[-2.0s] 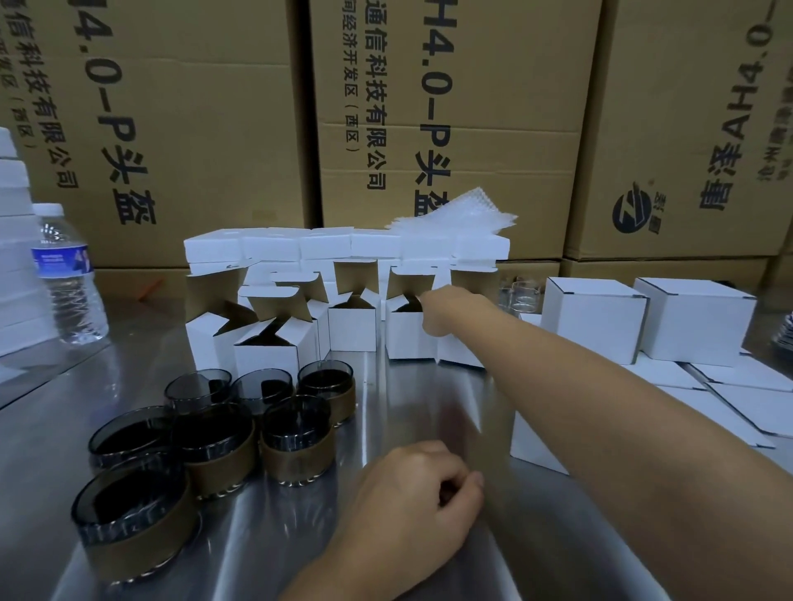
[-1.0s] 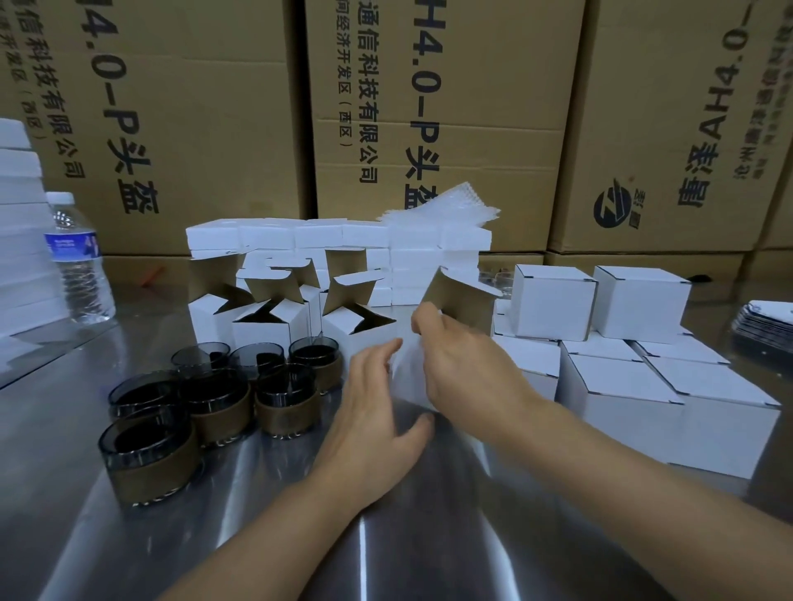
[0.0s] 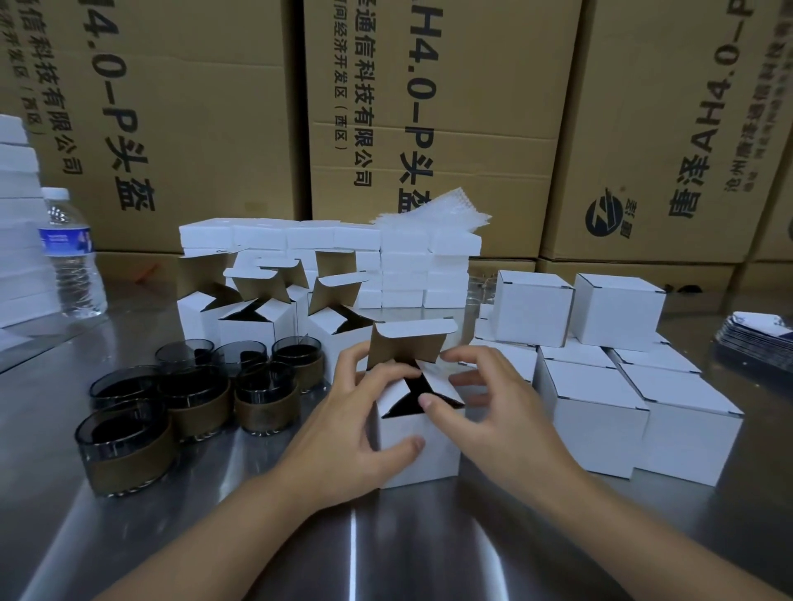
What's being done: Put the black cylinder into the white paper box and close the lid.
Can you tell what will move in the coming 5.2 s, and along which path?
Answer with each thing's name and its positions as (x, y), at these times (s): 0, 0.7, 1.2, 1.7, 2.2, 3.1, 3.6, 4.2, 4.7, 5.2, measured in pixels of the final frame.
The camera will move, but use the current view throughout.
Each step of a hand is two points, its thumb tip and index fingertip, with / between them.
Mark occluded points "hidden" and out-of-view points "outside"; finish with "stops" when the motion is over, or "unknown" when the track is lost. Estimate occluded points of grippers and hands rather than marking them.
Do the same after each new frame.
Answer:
left hand: (426, 445)/(427, 374) (351, 381)/(372, 358) (375, 388)/(402, 389) (382, 396)/(409, 382) (438, 411)/(411, 360) (444, 436)/(411, 374) (436, 428)/(400, 372) (435, 429)/(401, 370) (423, 402)/(403, 350) (385, 393)/(381, 326)
right hand: (417, 394)/(433, 358) (416, 393)/(429, 379) (415, 394)/(424, 377) (418, 390)/(427, 375) (426, 379)/(433, 371) (455, 363)/(449, 348) (461, 361)/(459, 384) (438, 374)/(454, 414) (440, 382)/(455, 416) (443, 383)/(461, 418)

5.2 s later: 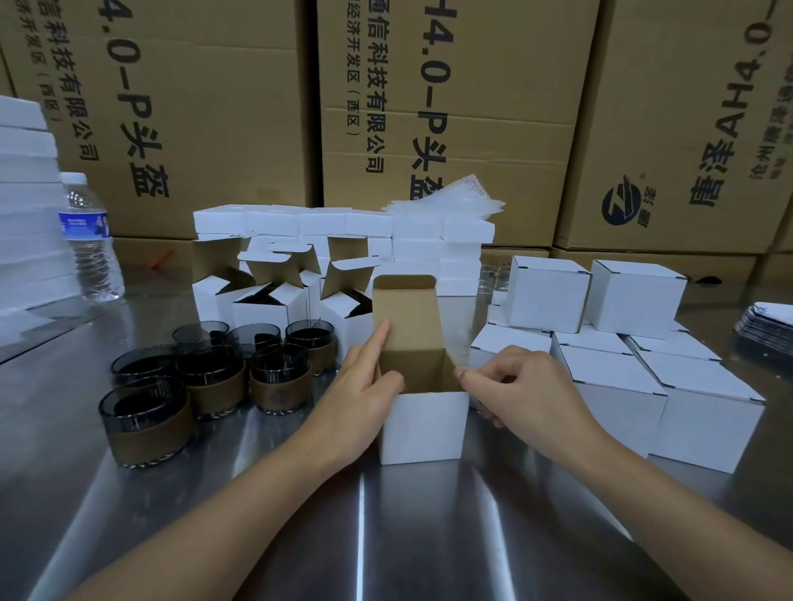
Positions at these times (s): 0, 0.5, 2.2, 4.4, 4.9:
white paper box: (421, 413) (422, 413) (421, 411) hidden (432, 428)
black glass cylinder with brown sleeve: (281, 378) (281, 378) (281, 378) (288, 364) (397, 301)
left hand: (399, 375)/(394, 309) (416, 364)/(394, 317) (437, 410)/(401, 351) unknown
right hand: (456, 366)/(474, 401) (457, 367)/(470, 401) (456, 367)/(468, 397) (278, 399)/(297, 340) (357, 335)/(404, 246)

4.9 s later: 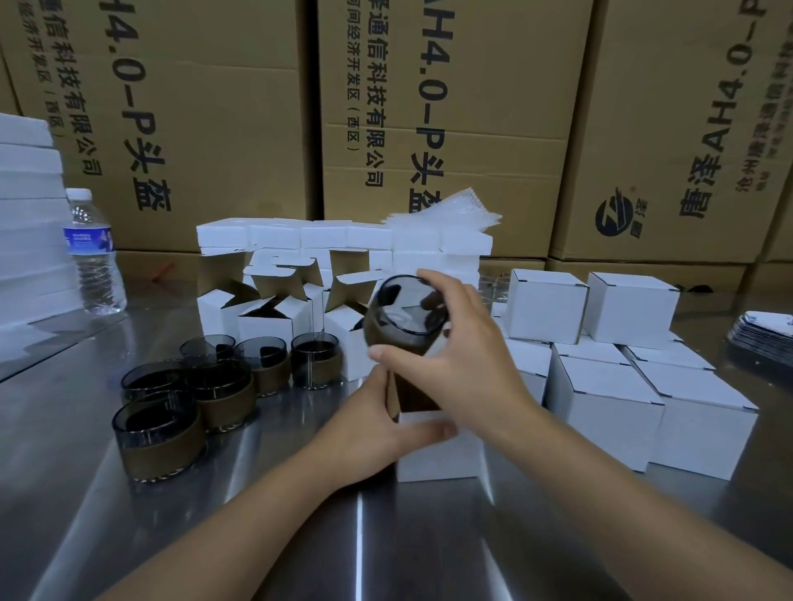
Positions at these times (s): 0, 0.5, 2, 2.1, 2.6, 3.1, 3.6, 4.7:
white paper box: (437, 440) (433, 432) (434, 427) (432, 425) (423, 415) stops
black glass cylinder with brown sleeve: (405, 317) (459, 349) (486, 322) (490, 321) (524, 318) (509, 307) (483, 318) (462, 329)
left hand: (446, 426)/(413, 357) (455, 428)/(424, 372) (449, 424)/(421, 367) (449, 426)/(420, 368) (439, 409)/(401, 361) stops
right hand: (367, 349)/(410, 263) (432, 379)/(467, 295) (501, 321)/(493, 293) (516, 309)/(489, 295) (545, 310)/(488, 303) (526, 292)/(476, 308) (508, 293)/(469, 302) (482, 312)/(464, 314)

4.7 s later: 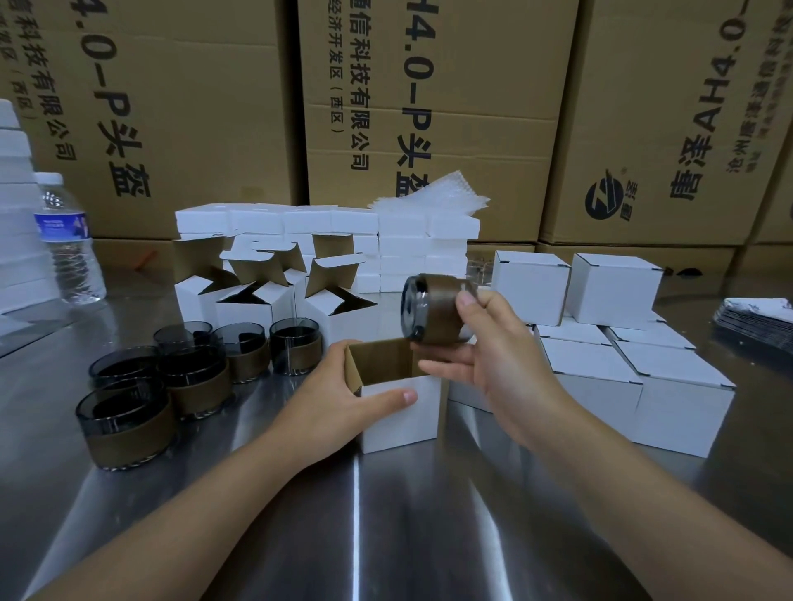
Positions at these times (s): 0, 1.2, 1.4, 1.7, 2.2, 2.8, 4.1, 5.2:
black glass cylinder with brown sleeve: (437, 310) (404, 337) (401, 337) (398, 348) (394, 370) (395, 377) (406, 375) (406, 375)
left hand: (413, 394)/(379, 350) (414, 393)/(380, 351) (418, 401)/(387, 352) (421, 403)/(391, 348) (420, 406)/(392, 352) (423, 406)/(396, 355) (345, 353)/(376, 360) (370, 354)/(380, 358)
right hand: (458, 292)/(440, 295) (401, 356)/(406, 350) (402, 358)/(403, 350) (408, 356)/(407, 351) (405, 372)/(403, 377) (407, 374)/(409, 402) (480, 333)/(460, 324) (432, 346)/(430, 342)

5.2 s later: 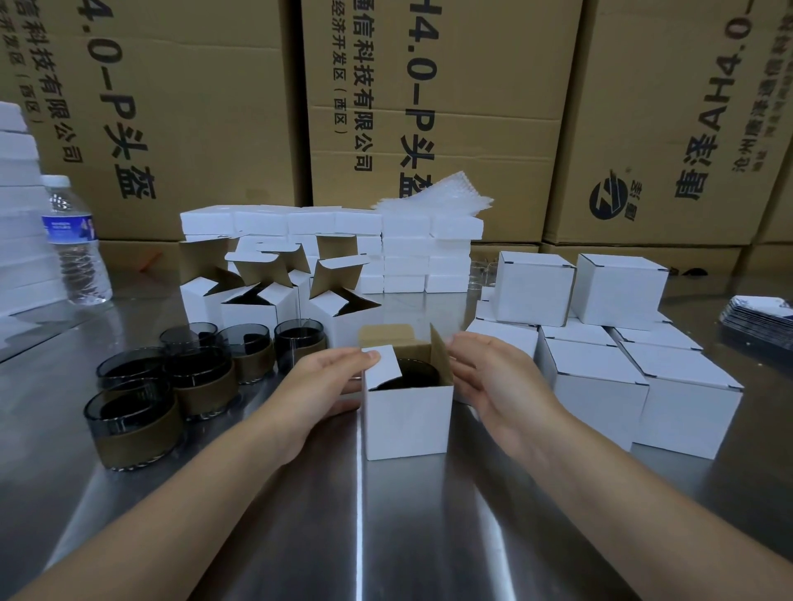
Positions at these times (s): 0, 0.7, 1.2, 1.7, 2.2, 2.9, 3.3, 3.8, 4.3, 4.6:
left hand: (375, 355)/(384, 359) (377, 355)/(390, 359) (378, 356)/(385, 337) (380, 356)/(386, 340) (378, 353)/(385, 340) (372, 352)/(385, 345) (357, 347)/(385, 349) (372, 362)/(389, 351) (377, 358)/(406, 369) (389, 361)/(404, 368)
right hand: (437, 347)/(434, 343) (422, 362)/(398, 351) (421, 359)/(408, 336) (421, 356)/(414, 335) (421, 355)/(414, 337) (431, 357)/(418, 347) (426, 348)/(414, 350) (422, 359)/(416, 349) (418, 354)/(403, 332) (408, 367)/(404, 372)

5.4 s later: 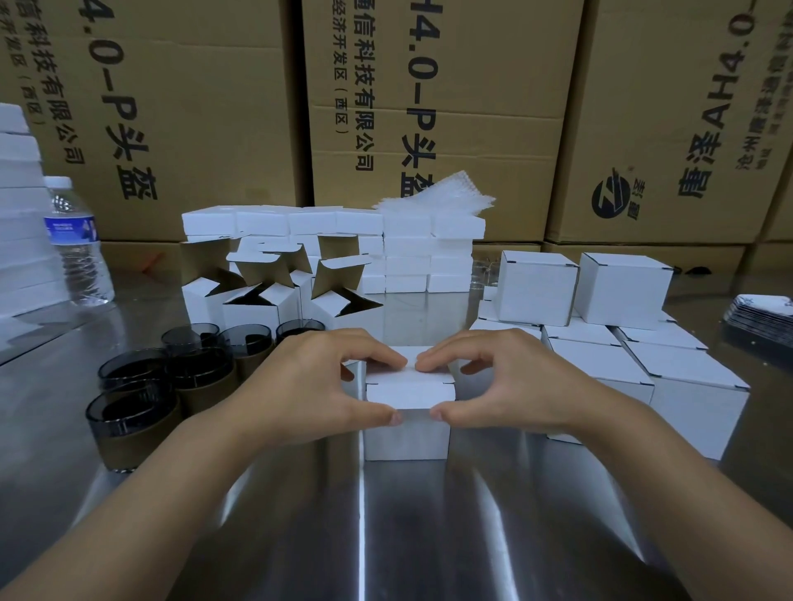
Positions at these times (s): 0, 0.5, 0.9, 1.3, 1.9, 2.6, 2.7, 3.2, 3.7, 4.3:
white paper box: (408, 405) (408, 405) (408, 405) (406, 405) (406, 405) (407, 405) (407, 405) (407, 406) (406, 405) (430, 356)
left hand: (404, 415)/(416, 366) (405, 394)/(413, 358) (405, 391)/(408, 355) (408, 397)/(406, 356) (395, 380)/(402, 352) (385, 363)/(402, 362) (385, 365)/(402, 361) (390, 374)/(405, 367) (388, 373)/(408, 356) (339, 295)/(372, 310)
right hand: (432, 414)/(408, 369) (431, 392)/(407, 351) (423, 390)/(410, 350) (419, 381)/(412, 351) (418, 380)/(413, 354) (426, 360)/(419, 365) (424, 362)/(416, 365) (420, 369)/(410, 371) (399, 384)/(417, 376) (394, 358)/(439, 328)

